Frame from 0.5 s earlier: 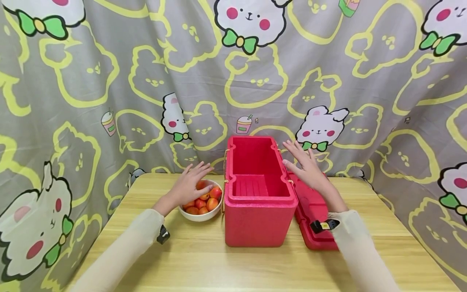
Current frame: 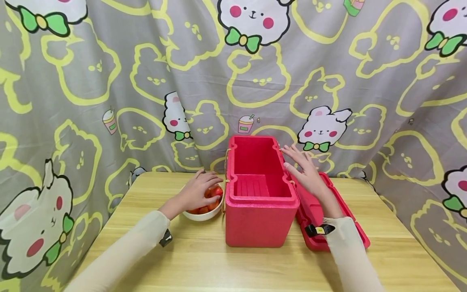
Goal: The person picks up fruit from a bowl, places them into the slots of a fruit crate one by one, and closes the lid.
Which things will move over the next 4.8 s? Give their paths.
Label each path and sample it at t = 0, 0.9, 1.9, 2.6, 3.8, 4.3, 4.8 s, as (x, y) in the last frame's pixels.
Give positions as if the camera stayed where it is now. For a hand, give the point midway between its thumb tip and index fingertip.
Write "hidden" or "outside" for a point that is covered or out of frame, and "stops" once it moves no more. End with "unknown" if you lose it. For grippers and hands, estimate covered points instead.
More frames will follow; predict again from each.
small red-orange fruit: (217, 191) (217, 191) (216, 182) (214, 162) (252, 142) (260, 150) (257, 152)
left hand: (220, 190) (220, 193) (218, 182) (213, 162) (249, 144) (254, 155) (251, 157)

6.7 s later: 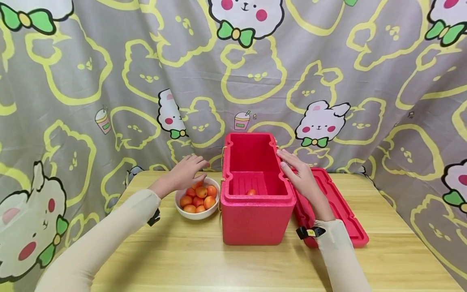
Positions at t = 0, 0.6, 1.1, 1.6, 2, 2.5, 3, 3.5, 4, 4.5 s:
small oval orange fruit: (197, 184) (196, 182) (197, 182) (197, 182) (196, 181) (192, 173) (198, 159) (208, 146) (227, 138) (238, 147)
left hand: (207, 172) (199, 184) (198, 185) (199, 185) (197, 183) (193, 175) (199, 159) (209, 146) (229, 138) (241, 146)

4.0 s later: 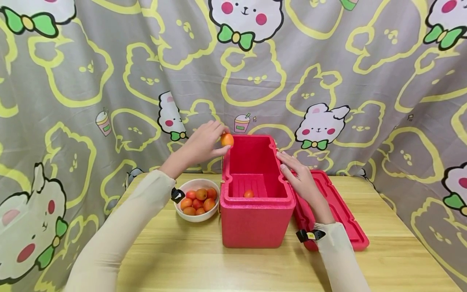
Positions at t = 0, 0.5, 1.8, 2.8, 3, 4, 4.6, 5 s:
small oval orange fruit: (227, 140) (238, 149) (245, 184) stops
small yellow-orange fruit: (201, 195) (201, 195) (201, 195) (201, 195) (201, 195) (201, 194) (199, 190) (197, 177)
left hand: (229, 140) (241, 148) (240, 153) (209, 171) (205, 179) (202, 197) (200, 192) (198, 181)

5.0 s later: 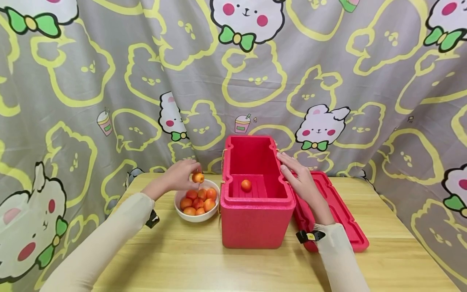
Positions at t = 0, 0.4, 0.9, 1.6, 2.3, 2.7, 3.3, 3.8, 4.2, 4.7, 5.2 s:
small yellow-orange fruit: (198, 178) (202, 162) (210, 149) (232, 149) (240, 154) (239, 157) (248, 197) stops
left hand: (199, 181) (202, 165) (211, 150) (234, 149) (241, 156) (240, 159) (241, 159) (236, 157) (226, 156) (214, 181) (210, 203)

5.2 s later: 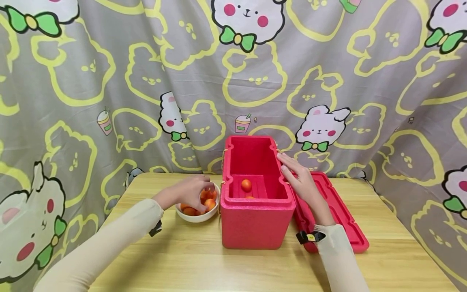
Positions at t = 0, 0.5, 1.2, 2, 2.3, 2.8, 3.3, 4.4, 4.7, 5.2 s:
small orange fruit with red blush: (209, 204) (210, 201) (208, 197) (203, 190) (202, 179) (205, 153) (224, 139) (246, 160) (235, 174) (235, 174)
left hand: (210, 203) (211, 204) (208, 200) (202, 193) (201, 181) (204, 154) (222, 140) (245, 163) (246, 162) (241, 160)

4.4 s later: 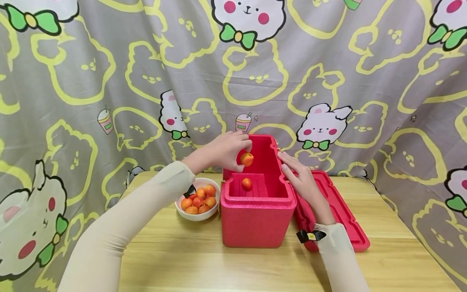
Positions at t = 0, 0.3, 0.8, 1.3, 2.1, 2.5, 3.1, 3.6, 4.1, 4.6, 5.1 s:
small orange fruit with red blush: (247, 159) (236, 173) stops
small round orange fruit: (209, 191) (209, 191) (209, 191) (209, 191) (209, 191) (209, 191) (210, 191) (210, 191) (209, 191) (204, 186) (200, 184)
left hand: (246, 161) (246, 161) (242, 159) (227, 151) (203, 167) (202, 184) (210, 192) (211, 193) (210, 192) (204, 189) (199, 185)

